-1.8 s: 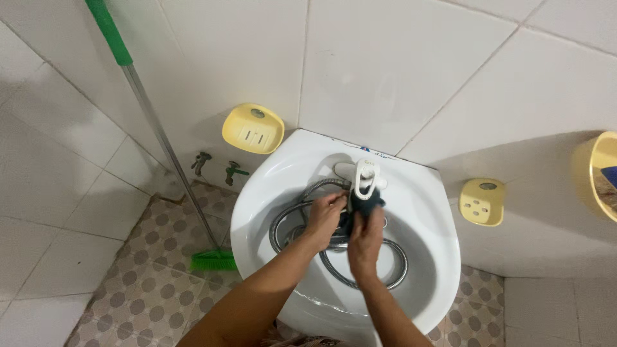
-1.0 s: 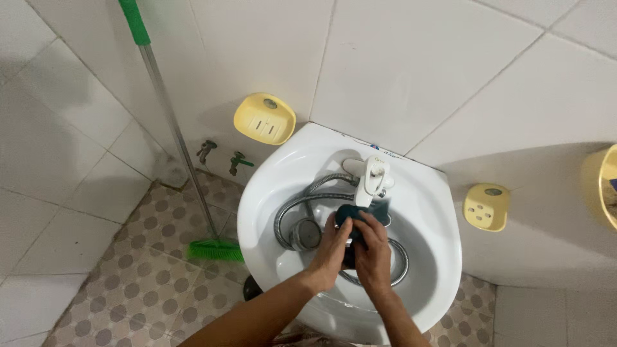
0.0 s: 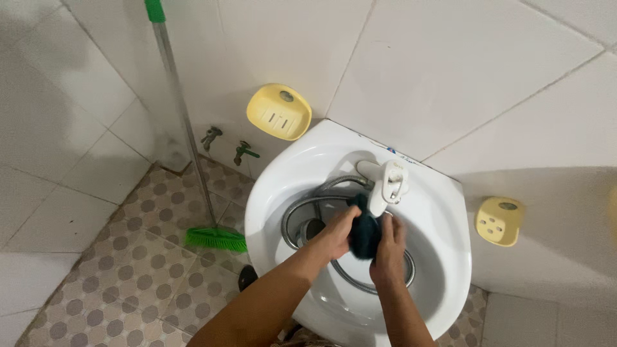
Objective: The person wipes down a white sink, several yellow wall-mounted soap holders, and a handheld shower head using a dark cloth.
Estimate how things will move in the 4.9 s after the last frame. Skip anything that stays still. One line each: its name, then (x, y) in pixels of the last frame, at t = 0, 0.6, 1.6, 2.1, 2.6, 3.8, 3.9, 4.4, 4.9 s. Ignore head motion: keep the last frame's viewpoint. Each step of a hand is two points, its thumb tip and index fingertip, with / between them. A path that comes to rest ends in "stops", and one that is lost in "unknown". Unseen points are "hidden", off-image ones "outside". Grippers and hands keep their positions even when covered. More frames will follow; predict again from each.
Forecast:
dark teal cloth: (363, 231) (378, 207) (363, 225) (380, 228) (371, 225) (363, 218) (364, 217) (361, 214) (362, 221)
white faucet lever: (393, 181) (393, 181) (393, 181) (393, 181) (393, 181) (393, 181) (393, 181) (393, 181) (378, 177)
left hand: (360, 211)/(365, 216) (356, 201)/(352, 196) (363, 207)/(354, 196) (329, 192)/(331, 195) (338, 240)/(339, 233) (338, 251)/(336, 245) (328, 226)/(330, 227) (341, 165)/(360, 180) (366, 198)/(380, 182)
right hand: (390, 217)/(385, 215) (391, 206)/(393, 197) (383, 203)/(363, 199) (408, 212)/(383, 208) (387, 198)/(374, 203) (396, 201)/(373, 188) (392, 202)/(370, 192) (386, 192)/(369, 189) (389, 202)/(368, 193)

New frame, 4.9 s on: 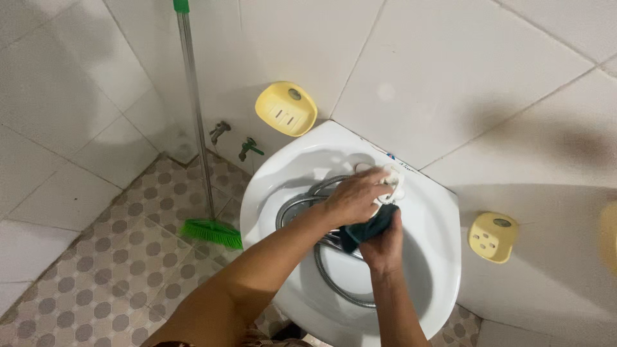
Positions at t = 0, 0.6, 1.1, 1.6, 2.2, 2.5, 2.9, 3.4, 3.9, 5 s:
dark teal cloth: (369, 227) (359, 227) (364, 230) (365, 230) (357, 222) (372, 215) (371, 233) (424, 229) (390, 193) (420, 222)
left hand: (376, 204)/(392, 189) (370, 187)/(366, 172) (357, 207)/(366, 216) (366, 214)/(376, 225) (364, 207)/(365, 219) (378, 221)/(369, 220) (370, 220)/(364, 208) (357, 199)/(361, 200) (367, 178)/(379, 192) (370, 190)/(366, 200)
right hand: (399, 212)/(377, 201) (382, 221)/(369, 218) (352, 239)/(358, 231) (382, 216)/(364, 217) (348, 231)/(363, 221) (370, 225)/(367, 225) (372, 227)/(364, 218) (447, 233)/(453, 214) (381, 173)/(386, 169) (429, 216)/(445, 205)

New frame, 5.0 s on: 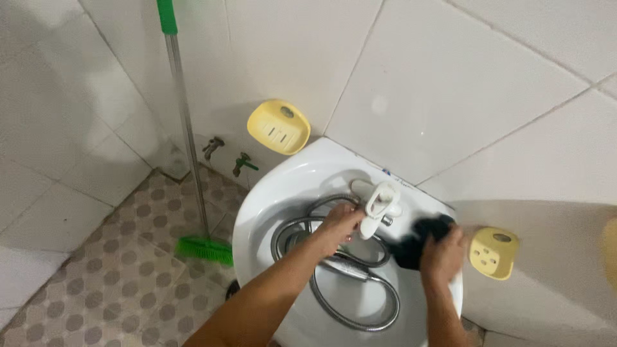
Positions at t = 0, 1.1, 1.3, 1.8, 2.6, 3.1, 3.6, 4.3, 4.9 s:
dark teal cloth: (420, 241) (410, 202) (434, 229) (454, 215) (360, 157) (225, 132) (198, 129) (349, 166) (350, 177)
left hand: (369, 209)/(364, 219) (390, 174)/(389, 184) (407, 175)/(397, 184) (464, 199)/(462, 164) (374, 178)/(369, 178) (233, 152)/(224, 143) (191, 137)/(184, 126) (322, 189)/(320, 150) (315, 197)/(322, 176)
right hand: (429, 234)/(445, 223) (407, 216)/(409, 198) (427, 248)/(437, 229) (464, 206)/(475, 194) (372, 188)/(361, 135) (233, 129)/(229, 123) (204, 145)/(203, 128) (335, 185)/(349, 146) (353, 180)/(353, 175)

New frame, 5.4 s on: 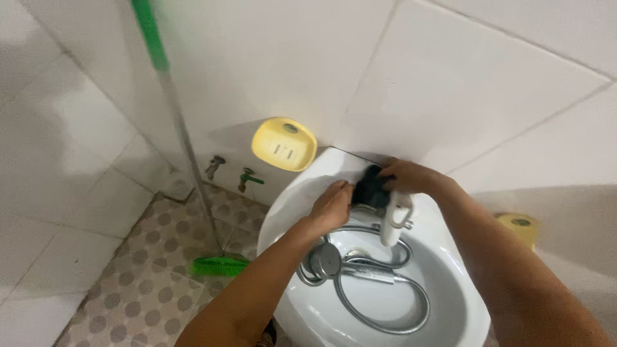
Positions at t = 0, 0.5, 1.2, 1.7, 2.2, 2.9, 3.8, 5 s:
dark teal cloth: (372, 188) (444, 243) (451, 235) (459, 254) (437, 206) (408, 333) (310, 305) (341, 181)
left hand: (347, 206)/(352, 186) (379, 207)/(385, 192) (365, 242)/(355, 226) (410, 273)/(404, 246) (399, 274)/(393, 257) (388, 272)/(385, 257) (328, 213)/(326, 211) (272, 198)/(276, 193)
right hand: (383, 187)/(376, 178) (461, 243)/(459, 231) (430, 251)/(440, 225) (440, 271)/(450, 244) (413, 221)/(423, 196) outside/(390, 340) (306, 300)/(310, 290) (316, 193)/(326, 182)

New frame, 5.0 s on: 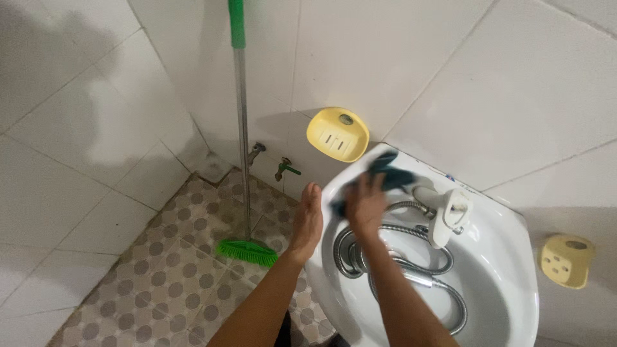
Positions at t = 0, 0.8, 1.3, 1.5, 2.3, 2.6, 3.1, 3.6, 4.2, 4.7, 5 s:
dark teal cloth: (378, 179) (382, 162) (380, 166) (336, 201) (348, 319) (408, 345) (406, 276) (399, 256) (496, 243) (555, 223) (583, 244)
chrome handheld shower head with hose: (361, 258) (361, 258) (361, 258) (361, 258) (361, 258) (360, 257) (375, 226) (425, 209) (449, 210) (535, 268) (527, 257)
left hand: (312, 188)/(312, 184) (328, 195)/(319, 184) (313, 188)/(306, 178) (298, 179)/(295, 173) (384, 280)/(390, 256) (378, 267)/(378, 268) (391, 249)/(385, 252) (397, 214)/(386, 218) (443, 201)/(427, 194) (490, 251)/(478, 230) (477, 247)/(468, 223)
right hand: (351, 189)/(362, 179) (363, 165)/(386, 150) (364, 173)/(375, 156) (320, 219)/(325, 194) (351, 315)/(354, 299) (411, 335)/(419, 343) (398, 282)/(412, 248) (400, 249)/(409, 242) (524, 245)/(505, 230) (594, 195)/(572, 194) outside/(583, 207)

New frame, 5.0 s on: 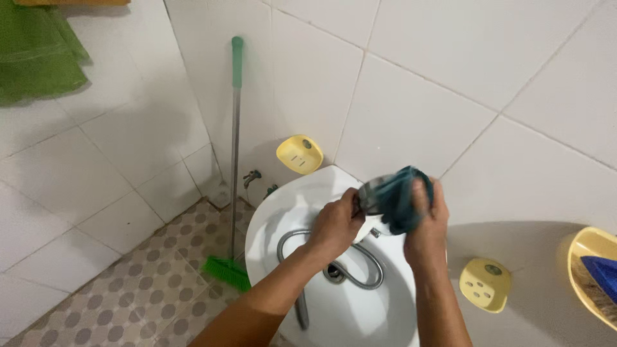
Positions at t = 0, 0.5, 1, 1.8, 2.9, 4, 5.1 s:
dark teal cloth: (400, 198) (410, 198) (389, 191) (421, 187) (438, 227) (408, 220) (389, 231)
chrome handheld shower head with hose: (364, 200) (378, 211) (362, 207) (378, 194) (378, 190) (385, 203) (394, 195)
left hand: (363, 216)/(360, 200) (368, 223)/(366, 207) (371, 218)/(371, 197) (383, 210)/(382, 203) (375, 212)/(370, 204) (373, 225)/(369, 211) (382, 214)/(370, 205)
right hand: (417, 179)/(404, 177) (410, 172)/(395, 175) (402, 166)/(403, 165) (443, 163)/(425, 162) (482, 195)/(465, 189) (414, 155)/(405, 171) (421, 194)/(404, 189)

